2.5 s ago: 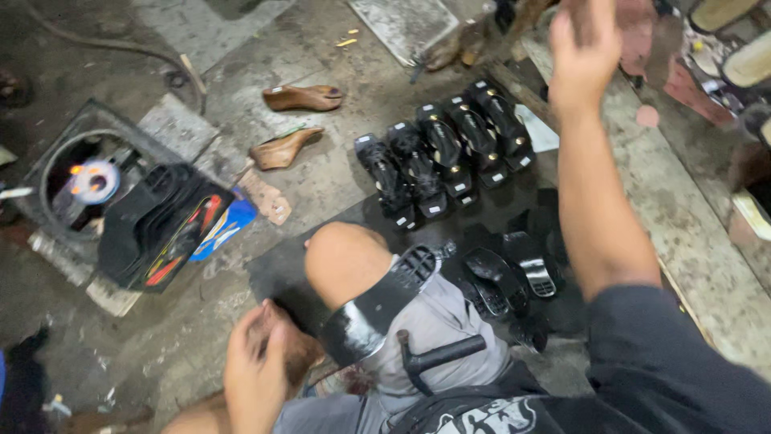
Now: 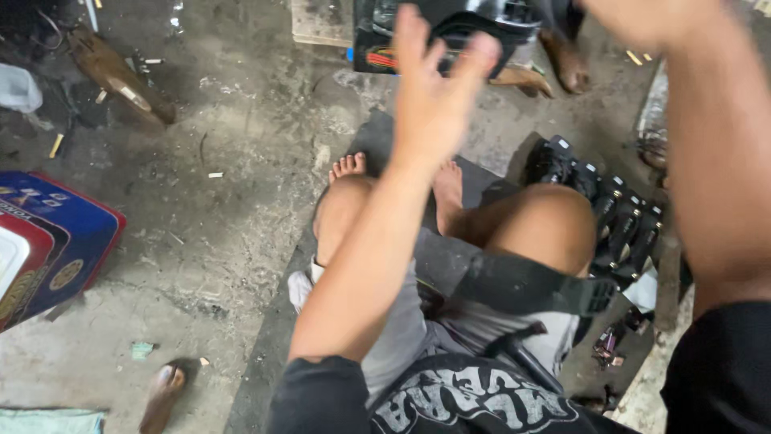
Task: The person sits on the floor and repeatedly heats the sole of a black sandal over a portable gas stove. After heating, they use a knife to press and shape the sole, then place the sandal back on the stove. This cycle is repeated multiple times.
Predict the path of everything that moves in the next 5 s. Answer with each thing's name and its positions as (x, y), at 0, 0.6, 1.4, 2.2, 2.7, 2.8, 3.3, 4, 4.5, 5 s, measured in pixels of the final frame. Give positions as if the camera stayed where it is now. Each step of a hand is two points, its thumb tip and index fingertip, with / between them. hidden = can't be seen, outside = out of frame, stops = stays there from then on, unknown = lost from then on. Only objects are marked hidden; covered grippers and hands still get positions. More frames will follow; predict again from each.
black sandal with gold buckle: hidden (500, 256) (472, 322) (477, 331) (465, 325) (463, 328) (489, 319) (520, 295) (498, 305) (508, 331)
black rubber sole: (530, 287) (530, 287) (640, 369) (495, 359) (486, 352) (483, 352) (484, 337) (531, 323) (508, 329) (501, 336)
left hand: (488, 54)/(420, 8) (506, 218)/(501, 173) (461, 290)/(456, 252) (444, 360)/(484, 284) (491, 358)/(480, 292) (489, 357)/(480, 291) (437, 320)/(428, 265) (490, 361)/(476, 358) (485, 349)/(471, 296) (492, 317)/(487, 302)

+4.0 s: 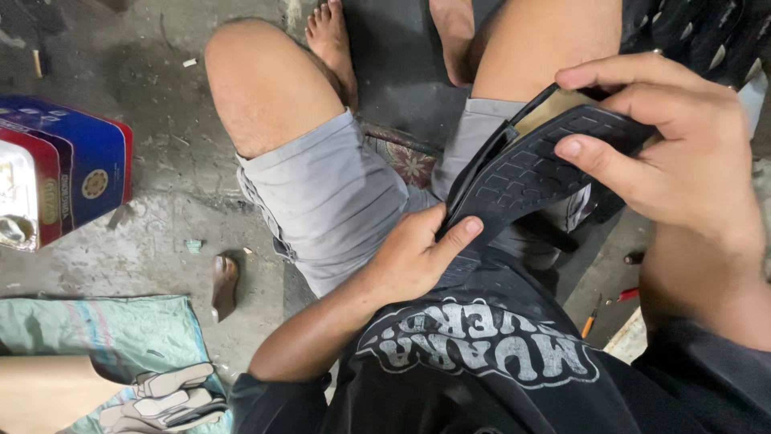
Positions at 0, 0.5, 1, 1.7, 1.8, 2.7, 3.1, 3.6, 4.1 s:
black sandal with gold buckle: (512, 135) (472, 153) (484, 182) (478, 156) (477, 159) (454, 164) (442, 148) (478, 141) (512, 132)
black rubber sole: (530, 169) (494, 183) (481, 194) (473, 170) (473, 173) (456, 136) (444, 130) (480, 131) (514, 122)
left hand: (480, 225)/(472, 224) (467, 211)/(447, 151) (460, 169)/(450, 151) (450, 118)/(448, 89) (454, 115)/(450, 91) (398, 142)/(373, 114) (519, 159)/(527, 135) (527, 156)/(529, 136) (512, 144)/(506, 129)
right hand: (565, 144)/(588, 123) (551, 132)/(570, 107) (523, 134)/(538, 117) (522, 118)/(533, 101) (519, 115)/(532, 100) (526, 163)/(548, 122) (516, 160)/(534, 125) (537, 158)/(548, 118) (565, 146)/(564, 113)

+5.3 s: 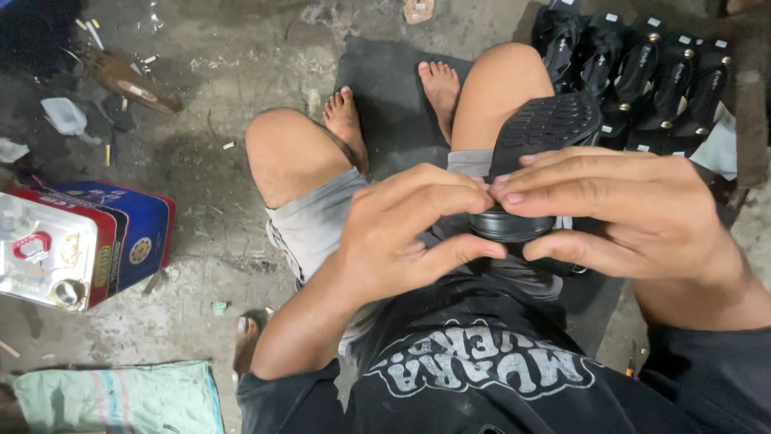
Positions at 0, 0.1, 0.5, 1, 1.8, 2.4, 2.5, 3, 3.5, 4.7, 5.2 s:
black sandal with gold buckle: (530, 181) (523, 180) (480, 169) (484, 161) (490, 170) (483, 168) (482, 169) (486, 168) (507, 150) (428, 214) (411, 207)
black rubber sole: (532, 154) (529, 152) (477, 158) (487, 148) (479, 154) (478, 152) (477, 153) (480, 151) (501, 137) hidden (431, 213)
black-handled hammer: (536, 259) (536, 259) (536, 259) (536, 259) (536, 259) (536, 259) (536, 259) (528, 254) (521, 250) (517, 224) (497, 250)
left hand: (493, 248)/(477, 201) (481, 247)/(464, 201) (445, 207)/(413, 166) (456, 194)/(442, 180) (454, 213)/(446, 180) (460, 207)/(437, 182) (464, 211)/(439, 186) (452, 209)/(446, 192) (400, 184)/(415, 168) (403, 177)/(410, 154) (431, 223)/(382, 139)
right hand: (528, 248)/(517, 193) (521, 244)/(503, 192) (484, 170)/(485, 140) (463, 189)/(468, 173) (481, 195)/(485, 162) (466, 196)/(471, 181) (464, 197)/(469, 185) (461, 212)/(467, 198) (504, 267)/(498, 253) (449, 219)/(435, 218) (483, 262)/(468, 217)

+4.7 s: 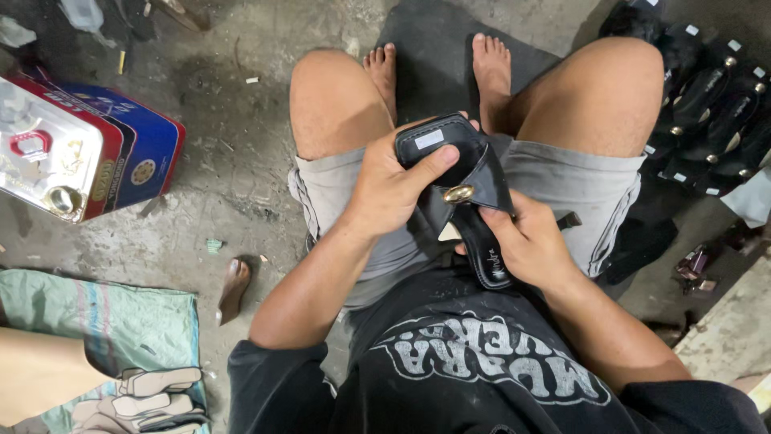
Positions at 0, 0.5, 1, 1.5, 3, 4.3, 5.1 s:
black sandal with gold buckle: (464, 195) (450, 184) (458, 201) (458, 201) (461, 194) (470, 223) (464, 244)
black rubber sole: hidden (471, 195) (475, 206) (477, 205) (477, 195) (487, 214) (472, 245)
black-handled hammer: (557, 224) (528, 247) (574, 268) (547, 256) (561, 227) (595, 232) (554, 274)
left hand: (452, 150)/(462, 125) (469, 206)/(432, 102) (464, 264)/(465, 138) (471, 261)/(469, 140) (474, 226)/(464, 154) (490, 235)/(492, 188) (470, 283)/(495, 222)
right hand: (483, 205)/(466, 201) (509, 258)/(505, 207) (534, 270)/(533, 247) (499, 271)/(493, 258) (508, 233)/(507, 218) (529, 250)/(520, 233) (505, 284)/(503, 275)

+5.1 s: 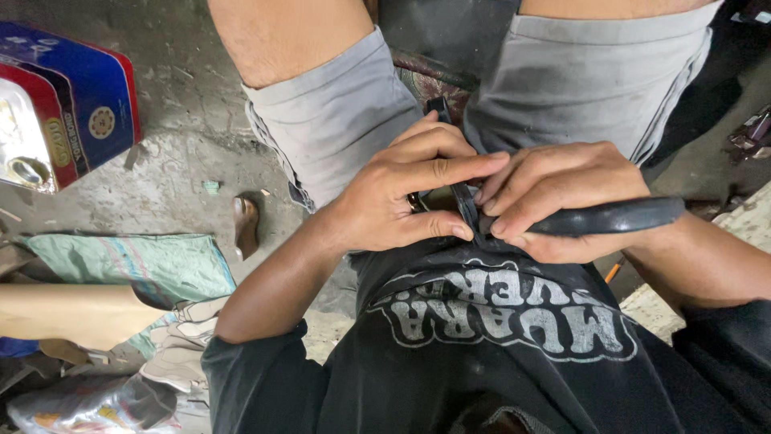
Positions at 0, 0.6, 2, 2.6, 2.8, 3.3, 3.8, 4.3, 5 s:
black sandal with gold buckle: (455, 193) (456, 183) (481, 172) (450, 143) (463, 147) (468, 165) (469, 170) (469, 157) outside
black rubber sole: (465, 193) (467, 195) (491, 177) (459, 142) (474, 147) (480, 160) (482, 166) (484, 153) hidden
black-handled hammer: (578, 219) (577, 220) (585, 222) (570, 239) (577, 208) (583, 202) (571, 189) (582, 199) (570, 173)
left hand: (466, 241)/(495, 159) (471, 239)/(504, 185) (492, 214)/(494, 136) (472, 225)/(444, 74) (489, 237)/(467, 77) (451, 178)/(426, 46) (453, 195)/(434, 97) (469, 175)/(446, 56) outside
right hand: (513, 237)/(509, 227) (515, 235)/(514, 223) (514, 240)/(522, 181) (515, 241)/(513, 222) (505, 207)/(504, 191) (521, 216)/(518, 197) (512, 205)/(511, 186) (549, 191)/(520, 159) outside

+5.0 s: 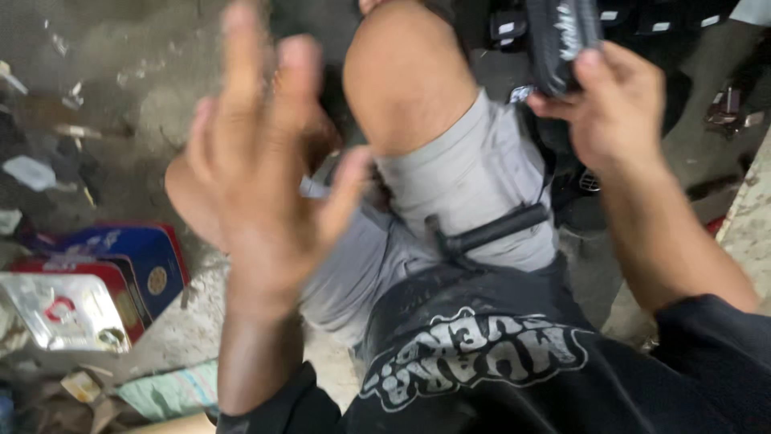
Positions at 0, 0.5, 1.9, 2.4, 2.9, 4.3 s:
black sandal with gold buckle: (564, 30) outside hidden hidden hidden hidden
left hand: (361, 160)/(306, 84) (269, 75)/(229, 52) (205, 141)/(172, 129) outside outside outside
right hand: (577, 62)/(558, 60) (467, 25)/(462, 40) unknown

